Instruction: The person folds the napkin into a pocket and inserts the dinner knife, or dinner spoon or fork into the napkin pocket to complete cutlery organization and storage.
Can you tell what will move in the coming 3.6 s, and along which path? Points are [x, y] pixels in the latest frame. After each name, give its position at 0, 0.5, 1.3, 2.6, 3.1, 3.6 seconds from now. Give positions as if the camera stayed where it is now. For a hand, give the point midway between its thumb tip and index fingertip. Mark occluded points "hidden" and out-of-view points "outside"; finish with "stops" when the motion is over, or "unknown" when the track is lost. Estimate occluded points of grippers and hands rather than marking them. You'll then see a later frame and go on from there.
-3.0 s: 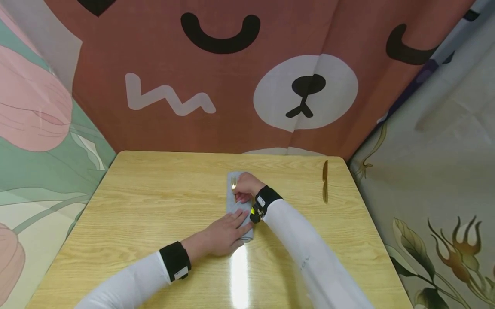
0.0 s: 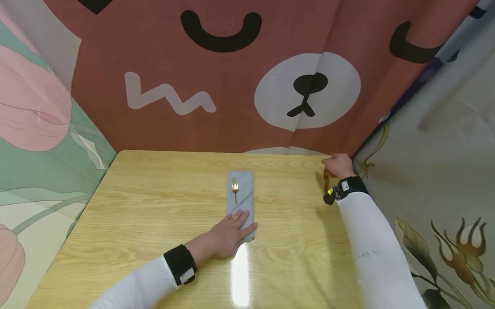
gold dinner knife: [326, 180] [326, 180] [325, 179] [322, 180] [323, 182] [309, 174]
right hand: [327, 166] [336, 180] [327, 185] [323, 187] [324, 185] [310, 173]

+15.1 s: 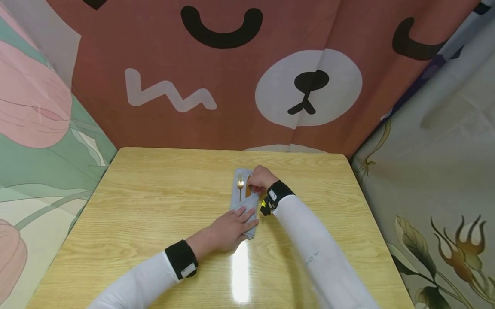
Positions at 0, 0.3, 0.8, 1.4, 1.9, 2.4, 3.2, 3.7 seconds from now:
right hand: [252, 186] [254, 184] [252, 179] [245, 176] [251, 177] [244, 183] [238, 203] unknown

